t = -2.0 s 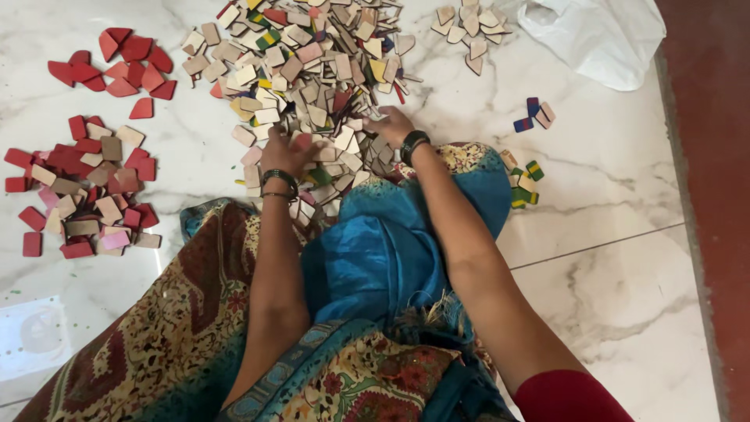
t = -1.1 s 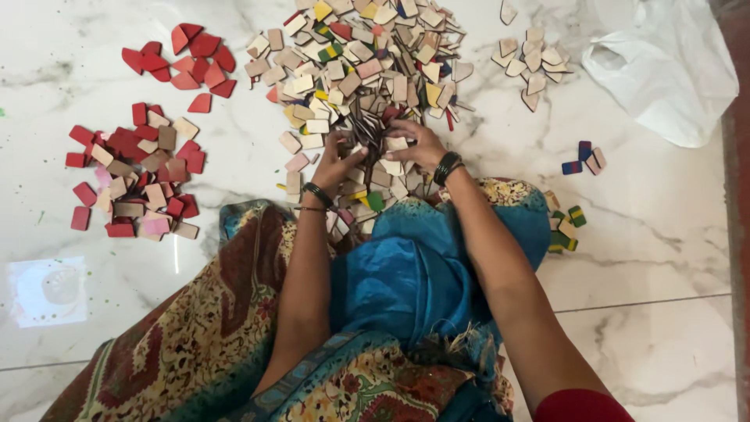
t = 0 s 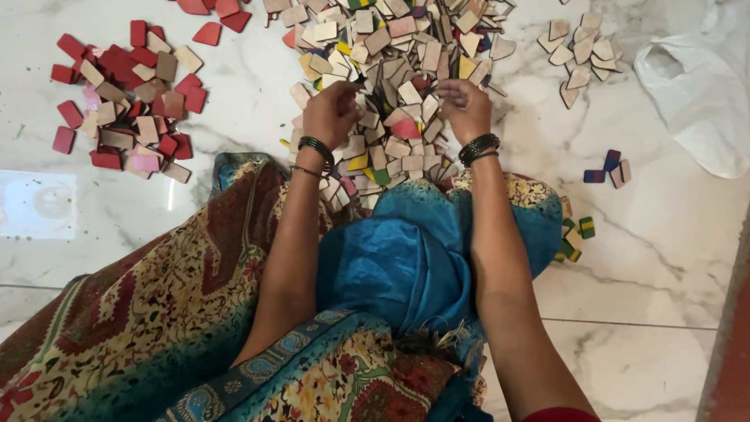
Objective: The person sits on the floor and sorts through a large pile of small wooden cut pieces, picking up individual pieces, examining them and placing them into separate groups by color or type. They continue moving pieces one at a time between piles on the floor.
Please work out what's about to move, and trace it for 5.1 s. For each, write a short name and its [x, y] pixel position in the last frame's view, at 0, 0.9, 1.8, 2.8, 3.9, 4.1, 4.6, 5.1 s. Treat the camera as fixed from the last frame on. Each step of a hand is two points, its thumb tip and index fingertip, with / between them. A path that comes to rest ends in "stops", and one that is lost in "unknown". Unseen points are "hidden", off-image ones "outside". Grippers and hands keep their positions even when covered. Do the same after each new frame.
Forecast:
green and yellow striped wooden piece: hidden hidden [376, 99] [361, 118] hidden hidden hidden hidden
green and yellow striped wooden piece: hidden hidden hidden [460, 113] hidden hidden [586, 240] hidden
large heap of mixed wooden pieces: [387, 82] [393, 87] [390, 98] [390, 98] [390, 98] [390, 98] [384, 98] [381, 102]
left hand: [358, 112]/[356, 87] [386, 124]/[382, 96] [379, 108]/[373, 87] [345, 86]/[373, 89] [396, 91]/[409, 82] [370, 98]/[371, 89] [417, 136]/[424, 128] [409, 143]/[414, 123]
right hand: [441, 100]/[440, 82] [420, 124]/[416, 112] [449, 107]/[436, 97] [465, 89]/[452, 84] [516, 108]/[517, 93] [625, 197]/[624, 184] [583, 242]/[594, 226] [559, 146]/[569, 127]

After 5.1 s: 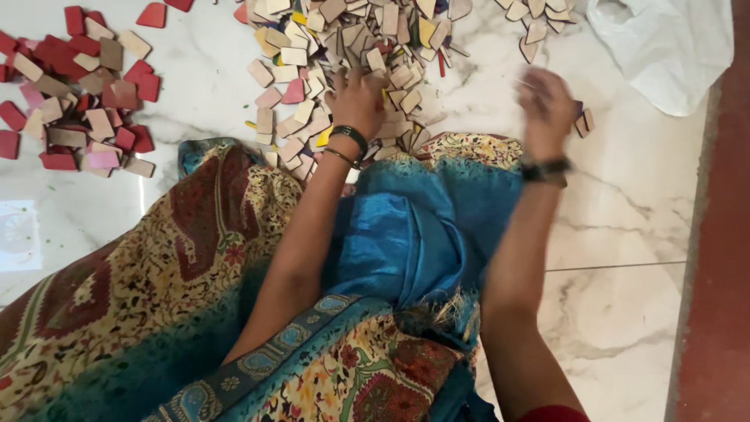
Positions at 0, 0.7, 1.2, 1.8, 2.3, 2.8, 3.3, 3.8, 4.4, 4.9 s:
green and yellow striped rectangular piece: hidden hidden [402, 61] [400, 58] [404, 62] [548, 83] [558, 181] hidden hidden hidden
large heap of mixed wooden pieces: [346, 64] [346, 36] [351, 25] [354, 26] [354, 26] [351, 39] [350, 52] [350, 52] [361, 48] [356, 49]
left hand: [378, 107]/[381, 85] [355, 84]/[339, 76] [346, 75]/[345, 42] [336, 52]/[343, 34] [323, 72]/[325, 45] [377, 107]/[379, 92] [498, 169]/[510, 163] [431, 150]/[438, 138] [312, 81]/[314, 59] [271, 77]/[271, 67]
right hand: [523, 92]/[531, 72] [364, 112]/[377, 99] [406, 63]/[401, 45] [416, 54]/[407, 46] [414, 61]/[410, 48] [570, 75]/[571, 68] [591, 173]/[595, 173] [486, 93]/[485, 88] [426, 77]/[425, 75] [413, 76]/[423, 67]

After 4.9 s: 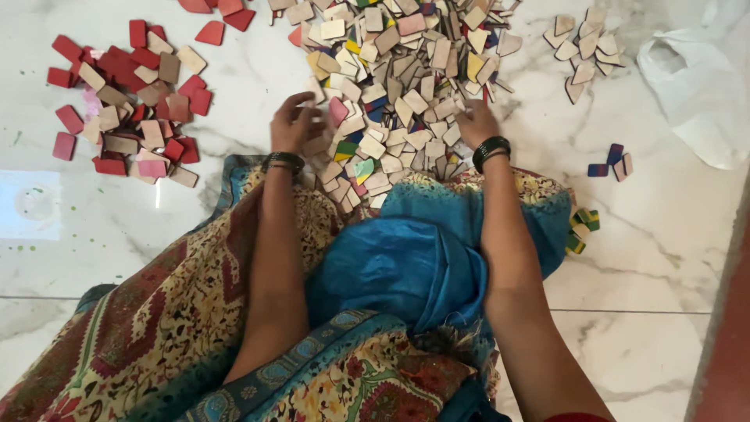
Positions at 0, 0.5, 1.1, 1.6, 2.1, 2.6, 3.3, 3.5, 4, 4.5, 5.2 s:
large heap of mixed wooden pieces: [398, 82] [404, 75] [403, 69] [402, 64] [403, 61] [403, 61] [406, 60] [405, 60] [409, 60] [408, 58] [410, 70]
left hand: [312, 101]/[313, 91] [367, 102]/[366, 91] [366, 102]/[370, 99] [367, 105]/[366, 103] [365, 103]/[365, 105] [367, 104]/[365, 107] [370, 111]/[366, 108] [372, 111]/[368, 103] [372, 124]/[373, 98] [370, 125]/[364, 84] [369, 119]/[358, 80]
right hand: [452, 109]/[462, 100] [429, 97]/[430, 96] [426, 84]/[413, 85] [419, 109]/[433, 76] [408, 112]/[387, 105] [393, 110]/[394, 103] [380, 108]/[388, 106] [378, 109]/[384, 104] [387, 122]/[388, 116] [397, 116]/[397, 115] [423, 116]/[423, 114]

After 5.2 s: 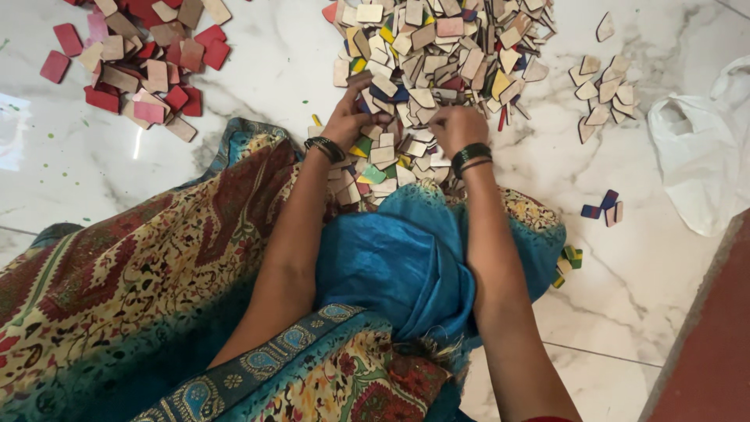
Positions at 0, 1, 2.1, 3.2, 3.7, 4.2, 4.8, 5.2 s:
large heap of mixed wooden pieces: [431, 76] [420, 78] [422, 79] [413, 102] [407, 103] [425, 95] [418, 100] [420, 99]
left hand: [379, 115]/[377, 74] [359, 136]/[347, 107] [406, 116]/[404, 97] [456, 185]/[467, 172] [406, 210]/[439, 198] [429, 164]/[441, 137] [463, 217]/[472, 203] [432, 220]/[415, 212]
right hand: [433, 125]/[433, 123] [448, 103]/[446, 107] [401, 163]/[413, 149] [571, 188]/[570, 187] [438, 161]/[437, 152] [486, 152]/[498, 122] [472, 162]/[502, 144] [439, 219]/[470, 188]

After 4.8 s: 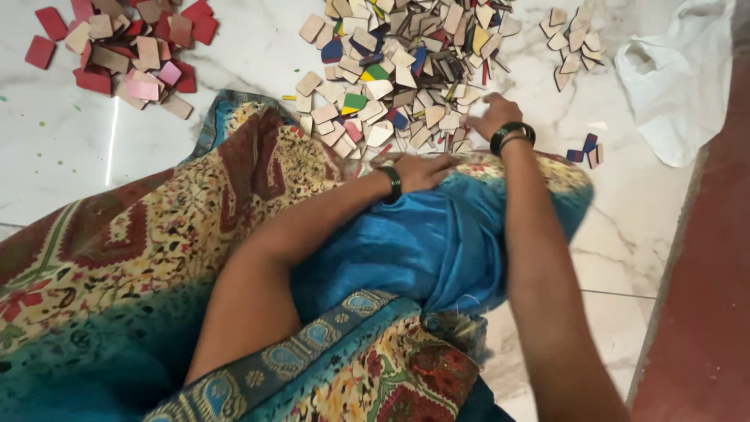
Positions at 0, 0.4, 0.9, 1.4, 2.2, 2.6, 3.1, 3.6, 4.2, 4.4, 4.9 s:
left hand: [455, 174]/[461, 162] [424, 184]/[407, 182] [400, 192]/[394, 180] [390, 199]/[399, 186] [393, 174]/[401, 154] [339, 193]/[341, 184] [369, 202]/[375, 201] [347, 226]/[348, 219] [341, 227]/[344, 218] [363, 205]/[370, 196] [417, 178]/[419, 200]
right hand: [456, 122]/[483, 103] [431, 184]/[457, 152] [431, 176]/[438, 171] [388, 155]/[380, 141] [403, 130]/[404, 132] [355, 195]/[350, 188] [324, 222]/[321, 216] [305, 279]/[298, 277] [310, 261]/[315, 259] [311, 255]/[317, 252] [357, 210]/[360, 208]

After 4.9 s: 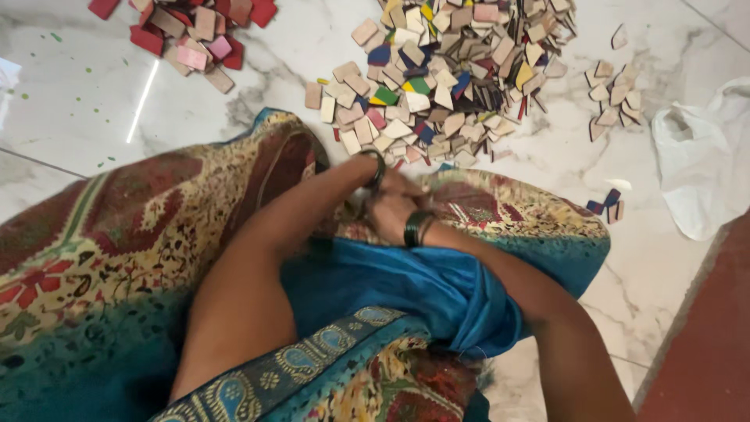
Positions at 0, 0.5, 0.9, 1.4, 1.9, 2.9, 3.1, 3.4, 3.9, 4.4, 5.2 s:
cream rectangular wooden piece: hidden hidden hidden hidden hidden hidden hidden hidden [476, 93] [486, 89] [451, 101]
large heap of mixed wooden pieces: [443, 73] [443, 73] [441, 77] [453, 75] [457, 66] [459, 69] [463, 66] [464, 65] [459, 67] stops
left hand: [434, 198]/[431, 220] [436, 221]/[429, 234] [438, 175]/[437, 172] [375, 108]/[345, 69] [417, 87]/[410, 68] [365, 142]/[377, 123] [375, 144]/[386, 111] [381, 147]/[388, 114] [385, 132]/[391, 102] [379, 131]/[384, 99] [401, 118]/[405, 91]
right hand: [368, 217]/[371, 216] [379, 230]/[381, 230] [479, 154]/[508, 135] [437, 169]/[487, 128] [439, 129]/[465, 95] [454, 116]/[455, 104] [433, 117]/[452, 98] [445, 111]/[458, 106] [474, 93]/[487, 88] [510, 87]/[497, 80] [462, 118]/[467, 86]

